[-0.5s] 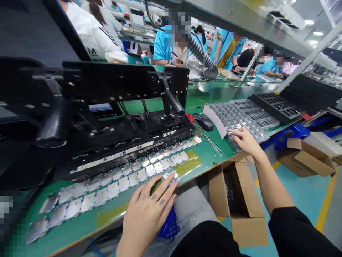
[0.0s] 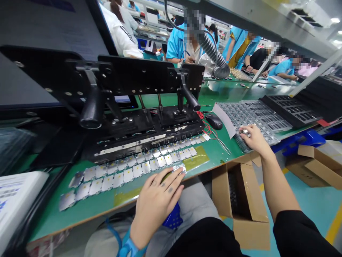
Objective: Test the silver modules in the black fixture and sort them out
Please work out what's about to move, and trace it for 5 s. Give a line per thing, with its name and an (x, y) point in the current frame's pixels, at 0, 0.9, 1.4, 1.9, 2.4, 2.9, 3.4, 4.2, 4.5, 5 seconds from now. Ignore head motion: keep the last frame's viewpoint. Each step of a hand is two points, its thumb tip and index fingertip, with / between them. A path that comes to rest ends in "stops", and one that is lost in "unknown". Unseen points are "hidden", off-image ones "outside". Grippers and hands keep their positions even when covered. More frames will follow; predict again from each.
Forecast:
silver module: (244, 132) (186, 167) stops
silver module: hidden hidden hidden (237, 128) (220, 144) (193, 163) stops
silver module: hidden hidden hidden hidden hidden hidden hidden (237, 122) (198, 158) (199, 160)
right hand: (242, 133)/(240, 131) (194, 168)/(190, 164) (239, 130)/(233, 127) (238, 130)/(234, 125) (220, 147)/(219, 142) (193, 167)/(189, 161) (247, 131)/(241, 127) (236, 124)/(236, 121) (204, 158)/(200, 153) (211, 153)/(207, 150)

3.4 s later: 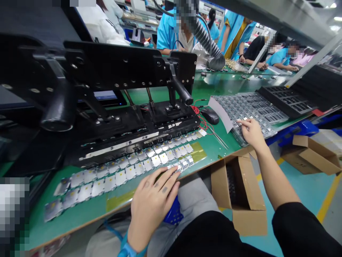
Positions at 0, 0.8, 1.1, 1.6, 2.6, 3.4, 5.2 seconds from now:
silver module: hidden (235, 115) (195, 154) stops
silver module: hidden hidden hidden hidden (241, 103) (201, 153) (201, 152)
right hand: (244, 124)/(238, 121) (233, 118)/(233, 114) (201, 154)/(197, 150) (208, 149)/(204, 146) (238, 110)/(240, 102) (203, 157)/(199, 148) (203, 156)/(203, 150)

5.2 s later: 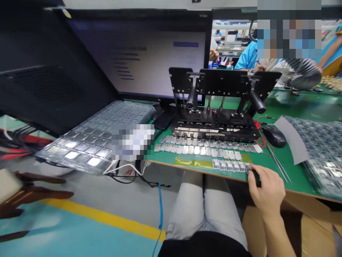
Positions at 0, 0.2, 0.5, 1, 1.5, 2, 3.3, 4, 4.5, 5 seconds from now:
silver module: (216, 164) (216, 164) (216, 165) (211, 167) (193, 164) (187, 159) stops
silver module: (223, 166) (223, 166) (223, 166) (217, 168) (200, 165) (193, 160) stops
silver module: (229, 166) (229, 166) (229, 166) (224, 169) (206, 165) (199, 161) stops
silver module: (236, 167) (236, 167) (236, 167) (231, 169) (213, 165) (206, 162) stops
silver module: (242, 168) (242, 168) (242, 168) (237, 169) (219, 166) (212, 163) stops
silver module: (248, 168) (249, 169) (248, 169) (242, 170) (224, 166) (218, 164) stops
metal tweezers: (278, 163) (278, 163) (278, 163) (278, 163) (278, 163) (278, 163) (298, 161) (249, 154) (255, 153) (309, 143)
right hand: (250, 172)/(252, 166) (250, 173)/(251, 167) (247, 180)/(247, 170) (237, 186)/(237, 172) (217, 183)/(217, 169) (210, 180)/(210, 167) (293, 167)/(292, 162) (238, 160)/(245, 157) (249, 156)/(250, 157) (298, 149)/(314, 149)

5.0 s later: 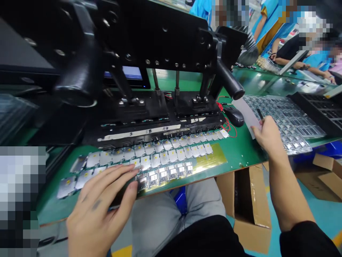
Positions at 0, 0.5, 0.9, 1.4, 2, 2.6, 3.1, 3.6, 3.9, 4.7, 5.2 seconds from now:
metal tweezers: (261, 118) (257, 190) (209, 228) (216, 222) (168, 234) (151, 186) (148, 186) (154, 149) (153, 148) (154, 150) (156, 150)
white sticker sheet: (247, 116) (205, 175) (165, 237) outside outside (128, 236) (126, 235) (140, 200) (143, 197) (143, 193) (144, 193)
left hand: (135, 182)/(139, 173) (167, 206)/(154, 188) (127, 225)/(118, 211) outside/(122, 245) (137, 233)/(139, 224) (131, 219)/(132, 212) (131, 219)/(130, 213) (134, 204)/(143, 198) (134, 201)/(143, 198) (134, 200)/(143, 197) (136, 199)/(143, 196)
right hand: (254, 124)/(265, 122) (230, 192)/(242, 197) (194, 243)/(205, 238) (214, 230)/(210, 233) (162, 242)/(166, 223) (144, 201)/(151, 189) (143, 196)/(150, 186) (145, 160)/(154, 156) (143, 162)/(152, 157) (144, 164)/(147, 160) (145, 164)/(150, 161)

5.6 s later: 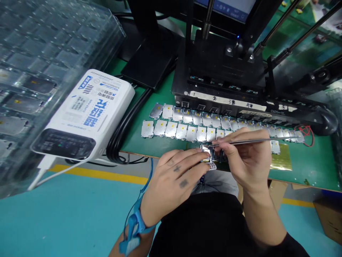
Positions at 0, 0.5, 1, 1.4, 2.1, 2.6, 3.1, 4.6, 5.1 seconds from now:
metal tweezers: (254, 141) (256, 142) (284, 158) (314, 218) (332, 198) (265, 133) (262, 132) outside outside
white sticker sheet: (211, 167) (211, 167) (206, 170) (204, 196) (220, 194) (222, 170) (222, 170) (232, 195) (241, 198)
left hand: (201, 169)/(210, 169) (200, 168)/(210, 167) (202, 174)/(209, 170) (210, 187)/(215, 182) (220, 185)/(228, 182) (217, 174)/(224, 167) (218, 174)/(224, 167) (232, 188)/(243, 184) (244, 191)/(254, 186)
right hand: (221, 145)/(231, 142) (221, 145)/(231, 143) (229, 155)/(249, 152) (252, 212)/(290, 210) (278, 187)/(305, 191) (237, 140)/(248, 138) (234, 140)/(245, 139) (296, 225)/outside (298, 217)/outside

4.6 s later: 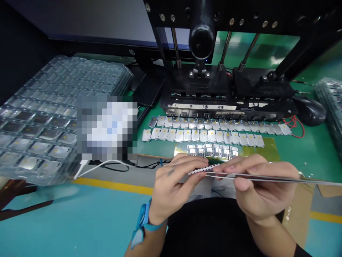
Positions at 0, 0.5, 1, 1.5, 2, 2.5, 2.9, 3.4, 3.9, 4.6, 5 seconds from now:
metal tweezers: (274, 178) (291, 179) (287, 163) (241, 130) (241, 131) (241, 132) (242, 135) (241, 135) (288, 182) (302, 185) (263, 133)
white sticker sheet: (202, 177) (210, 179) (210, 171) (216, 164) (216, 163) (217, 163) (216, 163) (216, 163) (209, 179) (220, 182) (227, 166)
left hand: (206, 173)/(209, 167) (215, 174)/(220, 169) (210, 169)/(215, 165) (211, 167)/(216, 163) (212, 165)/(216, 160) (213, 165)/(216, 161) (213, 165)/(216, 161) (212, 166)/(216, 161) (215, 174)/(217, 169) (226, 175)/(228, 171) (222, 169)/(227, 166)
right hand: (231, 185)/(248, 173) (240, 182)/(261, 172) (244, 162)/(263, 158) (219, 137)/(226, 135) (219, 139)/(226, 137) (219, 140)/(226, 138) (219, 141)/(224, 138) (220, 140)/(225, 139) (236, 187)/(260, 176) (257, 187)/(280, 178) (235, 138)/(244, 136)

